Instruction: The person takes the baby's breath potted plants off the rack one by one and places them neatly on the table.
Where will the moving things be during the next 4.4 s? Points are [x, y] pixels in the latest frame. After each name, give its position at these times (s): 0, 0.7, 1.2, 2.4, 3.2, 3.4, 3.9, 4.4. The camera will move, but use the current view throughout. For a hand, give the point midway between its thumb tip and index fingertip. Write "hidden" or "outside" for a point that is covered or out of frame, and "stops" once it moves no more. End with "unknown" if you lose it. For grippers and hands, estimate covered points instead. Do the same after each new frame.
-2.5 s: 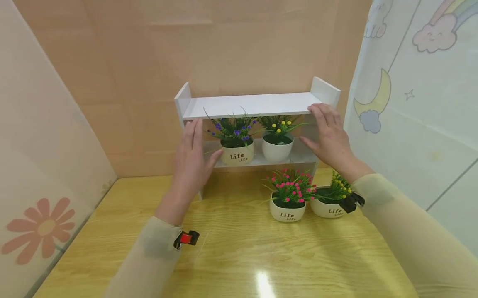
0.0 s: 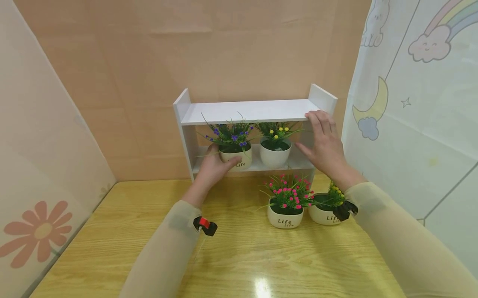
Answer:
purple-flowered plant in cream pot: [235, 150] [236, 150] [235, 151] [227, 169] [229, 188] [229, 192] [234, 198] [238, 205]
left hand: [235, 150] [236, 149] [237, 152] [231, 168] [233, 191] [233, 195] [239, 200] [243, 207]

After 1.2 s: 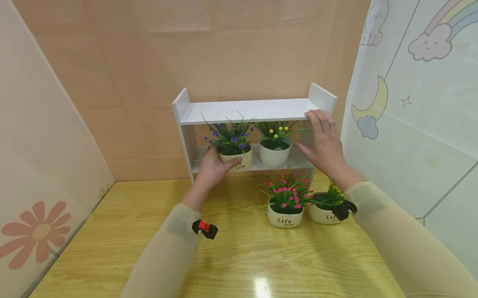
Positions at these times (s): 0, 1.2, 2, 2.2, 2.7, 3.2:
purple-flowered plant in cream pot: [235, 151] [227, 169] [229, 188] [228, 192] [233, 198] [238, 205]
left hand: [236, 152] [231, 168] [233, 191] [233, 195] [239, 200] [243, 207]

